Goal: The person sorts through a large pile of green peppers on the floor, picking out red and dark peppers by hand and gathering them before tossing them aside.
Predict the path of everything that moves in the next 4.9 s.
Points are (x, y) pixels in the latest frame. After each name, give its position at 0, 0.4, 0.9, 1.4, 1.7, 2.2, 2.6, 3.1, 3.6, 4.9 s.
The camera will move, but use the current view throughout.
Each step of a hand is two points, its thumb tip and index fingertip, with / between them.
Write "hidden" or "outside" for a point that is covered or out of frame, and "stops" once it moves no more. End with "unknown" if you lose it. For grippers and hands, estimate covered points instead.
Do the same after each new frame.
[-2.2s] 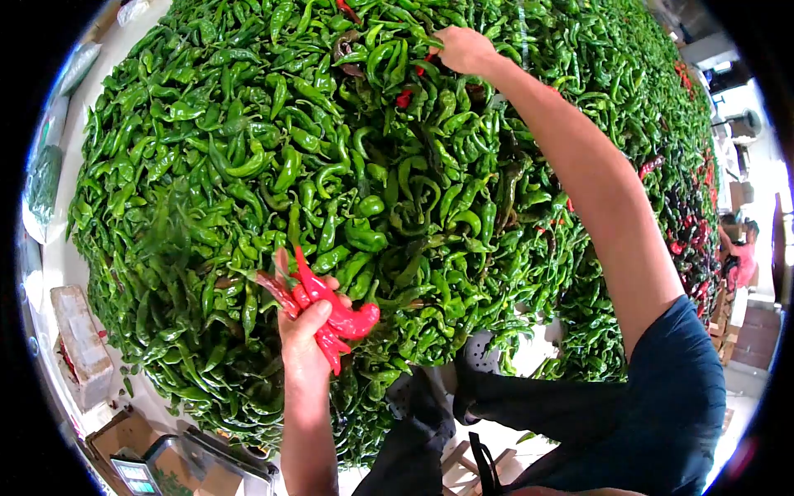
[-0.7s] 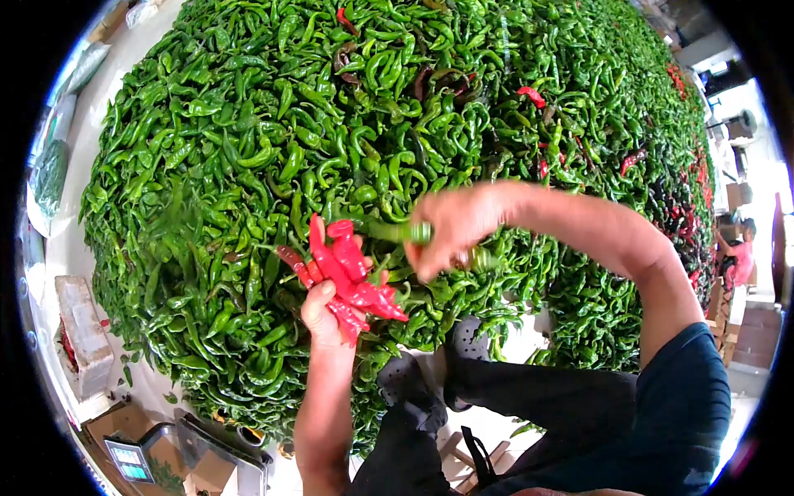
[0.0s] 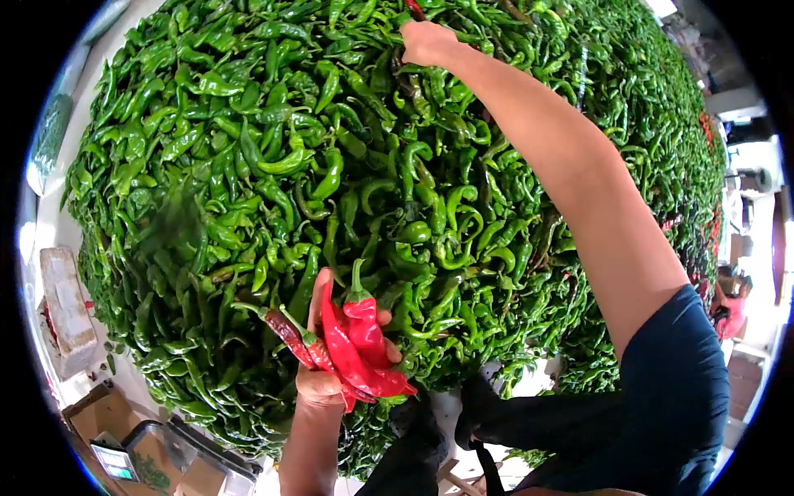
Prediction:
bunch of red peppers: (349, 343) (315, 339) (355, 338) (311, 369) (310, 351) (271, 346) (265, 369) (354, 404) outside outside
curved brown pepper: (401, 48) (384, 40) (409, 274) (337, 312) (334, 292) (264, 272) (261, 309) (393, 357) hidden hidden
red pepper with dark tip: (414, 9) (414, 9) (414, 9) (414, 9) (414, 9) (317, 304) (293, 349) (390, 402) hidden hidden
light green pepper: hidden (426, 3) (434, 245) (436, 86) (431, 152) (415, 320) (361, 388) (385, 181) hidden hidden
green pepper with reddish tip: hidden hidden hidden (368, 220) (368, 220) (368, 220) (368, 220) (439, 241) hidden hidden
left hand: (343, 389)/(326, 270) (310, 365)/(293, 278) (353, 372)/(334, 269) (311, 397)/(298, 308) (301, 375)/(309, 303) (238, 359)/(257, 289) (241, 392)/(257, 313) (346, 433)/(348, 348) outside/(334, 486) outside
right hand: (413, 52)/(414, 45) (408, 31)/(410, 17) (429, 259)/(418, 228) (425, 110)/(424, 111) (422, 21)/(433, 23) (377, 329)/(363, 292) (357, 391)/(330, 362) (377, 219)/(393, 206) (592, 487)/(595, 479) outside

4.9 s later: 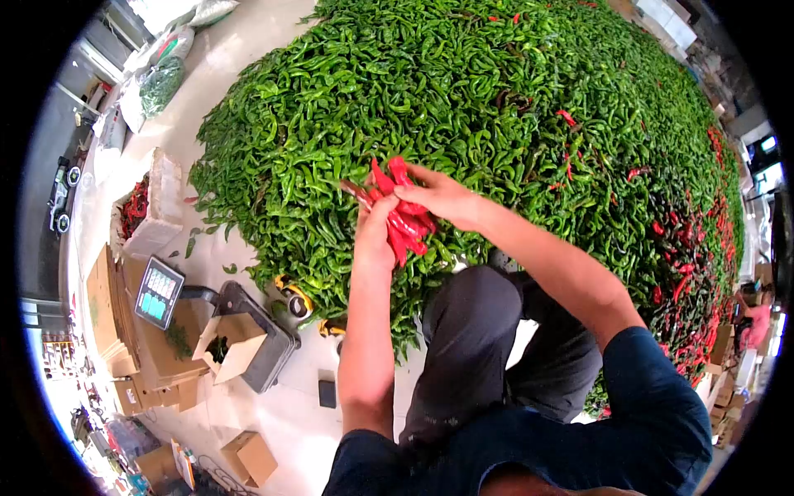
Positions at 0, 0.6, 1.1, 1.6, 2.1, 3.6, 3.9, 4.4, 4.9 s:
bunch of red peppers: (397, 211) (426, 202) (421, 183) (442, 225) (158, 189) hidden hidden hidden hidden
small green pepper: hidden hidden hidden hidden hidden hidden hidden (561, 189) (598, 395)
left hand: (393, 196)/(385, 177) (422, 188)/(418, 185) (416, 166)/(409, 165) (433, 213)/(433, 213) (138, 187)/(157, 189) (486, 196)/(487, 199) (493, 200)/(495, 203) (499, 214)/(501, 216) (512, 229)/(513, 231)
right hand: (397, 188)/(398, 171) (429, 188)/(438, 174) (431, 171)/(429, 166) (444, 214)/(440, 216) (152, 140)/(158, 158) (538, 146)/(541, 143) (522, 153)/(521, 150) (560, 189)/(561, 186) (594, 397)/(598, 390)

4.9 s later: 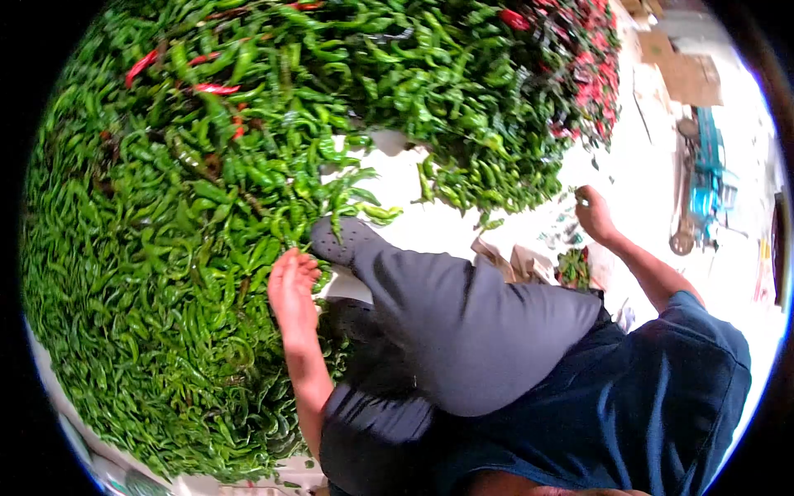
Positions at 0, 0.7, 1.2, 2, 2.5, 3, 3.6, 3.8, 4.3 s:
left hand: (292, 260)/(295, 251) (249, 303)/(252, 289) (252, 324)/(255, 312) (196, 333)/(193, 323) (204, 285)/(197, 279) (204, 319)/(189, 317) (252, 295)/(248, 289) (243, 294)/(239, 288) (237, 292)/(234, 285)
right hand: (580, 207)/(575, 196) (191, 153)/(177, 136) (111, 165)/(103, 148) (176, 273)/(174, 274) (238, 299)/(232, 303) (281, 203)/(276, 201) (315, 249)/(305, 248) (282, 221)/(272, 212) (294, 246)/(291, 228)

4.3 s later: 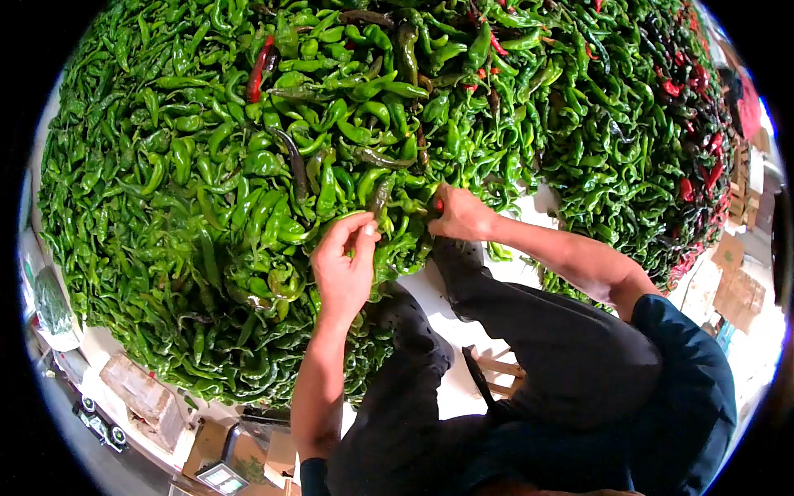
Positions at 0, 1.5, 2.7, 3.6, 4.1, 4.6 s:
long red pepper: (259, 69) (229, 82) (353, 247) (334, 292) (361, 282) (362, 325)
olive brown pepper: hidden (228, 53) (351, 243) (299, 289) (327, 291) (337, 318)
short red pepper: outside outside outside outside (340, 208) (335, 288)
pointed red pepper: hidden hidden hidden hidden (333, 15) (349, 36)
left hand: (366, 228)/(366, 217) (239, 67)/(232, 55) (352, 213)/(354, 194) (300, 272)/(302, 243) (320, 268)/(329, 211) (335, 289)/(336, 256)
right hand: (438, 225)/(443, 207) (602, 295)/(606, 281) (424, 59)/(422, 39) (311, 12)/(307, 5) (364, 221)/(356, 206) (348, 23)/(357, 21)

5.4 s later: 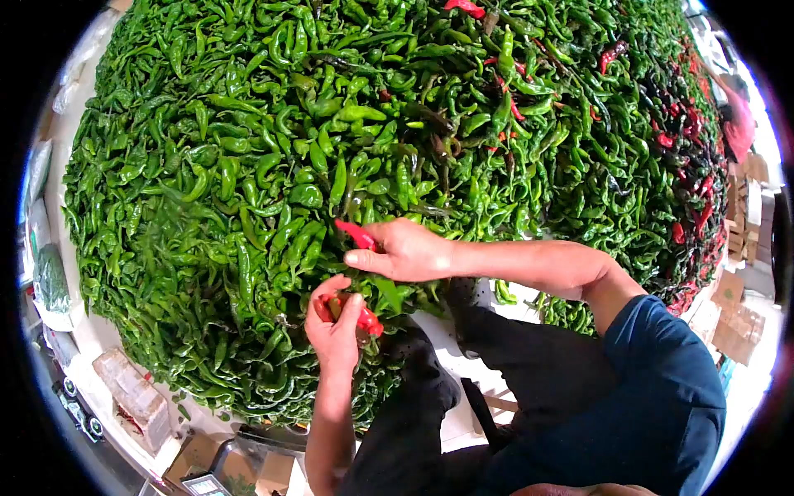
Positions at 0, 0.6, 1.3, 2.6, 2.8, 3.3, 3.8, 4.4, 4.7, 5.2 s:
long red pepper: (368, 324) (334, 337) (368, 333) (439, 352) (441, 357) (424, 363) (423, 352) (439, 318) (461, 303) (436, 335)
olive brown pepper: (335, 334) (310, 330) (343, 332) (414, 356) (417, 359) hidden hidden (411, 313) hidden hidden
short red pepper: (343, 310) (320, 309) (349, 313) hidden hidden hidden hidden hidden hidden hidden
pointed red pepper: (357, 236) (288, 280) (312, 286) (416, 319) (425, 317) (407, 326) (400, 314) (409, 273) (438, 258) (415, 310)
small red pepper piece: (385, 95) (383, 137) (381, 212) hidden hidden hidden hidden hidden hidden hidden
small red pepper: hidden hidden hidden hidden hidden hidden (496, 195) (477, 307) (531, 305) hidden
thin curved dark pepper: hidden hidden hidden hidden hidden hidden (516, 170) (445, 256) (452, 259) (431, 310)
left hand: (357, 300)/(342, 280) (305, 295)/(302, 272) (340, 298)/(335, 285) (416, 313)/(412, 303) (424, 320)/(417, 311) (408, 329)/(402, 323) (404, 319)/(400, 312) (426, 278)/(420, 230) (447, 268)/(443, 241) (422, 306)/(417, 286)
right hand: (350, 262)/(375, 257) (373, 119)/(384, 112) (387, 212)/(377, 205) (579, 289)/(578, 276) (503, 178)/(509, 150) (488, 160)/(508, 147) (506, 211)/(507, 201) (507, 301)/(492, 299) (559, 305)/(542, 302) (589, 439)/(592, 434)

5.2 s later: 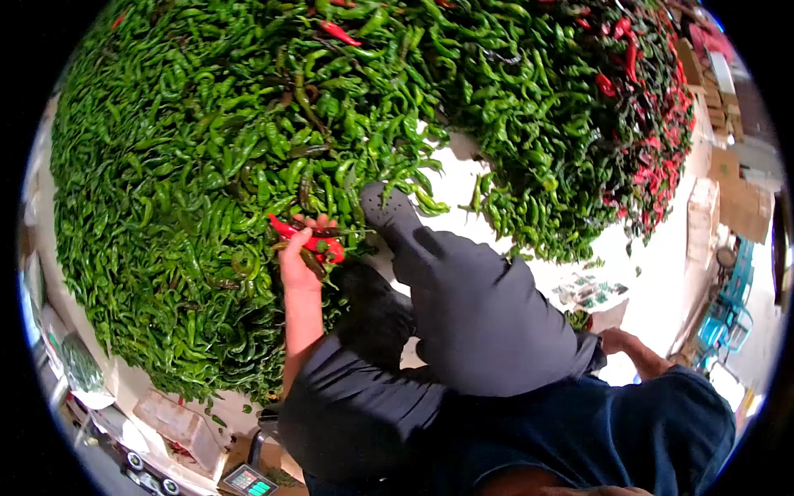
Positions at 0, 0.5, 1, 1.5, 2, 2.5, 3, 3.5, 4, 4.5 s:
long red pepper: (333, 254) (322, 271) (314, 274) (311, 276) (313, 279) (312, 276) (310, 280) (312, 283) (292, 272) hidden
pointed red pepper: (287, 232) (279, 248) (275, 257) (274, 260) (278, 260) (278, 258) (276, 260) (276, 265) (250, 257) (228, 224)
thin curved dark pepper: (319, 232) (312, 251) (304, 259) (304, 261) (305, 262) (305, 261) (305, 263) (305, 267) (283, 256) hidden
bunch of dark peppers: hidden hidden hidden hidden hidden (226, 104) (226, 104) (252, 83) (205, 96) (226, 228)
left hand: (306, 230)/(300, 215) (297, 250)/(293, 234) (290, 258)/(287, 245) (289, 262)/(286, 249) (290, 262)/(290, 249) (290, 259)/(290, 247) (288, 261)/(288, 250) (288, 265)/(288, 253) (262, 254)/(262, 244) (234, 239)/(241, 217)
right hand: (592, 343)/(596, 337) (309, 98)/(305, 85) (280, 82)/(270, 76) (324, 100)/(300, 91) (291, 81)/(268, 84) (311, 114)/(292, 101) (312, 116)/(299, 109) (280, 83)/(296, 75) (259, 85)/(269, 82) (278, 230)/(268, 215)

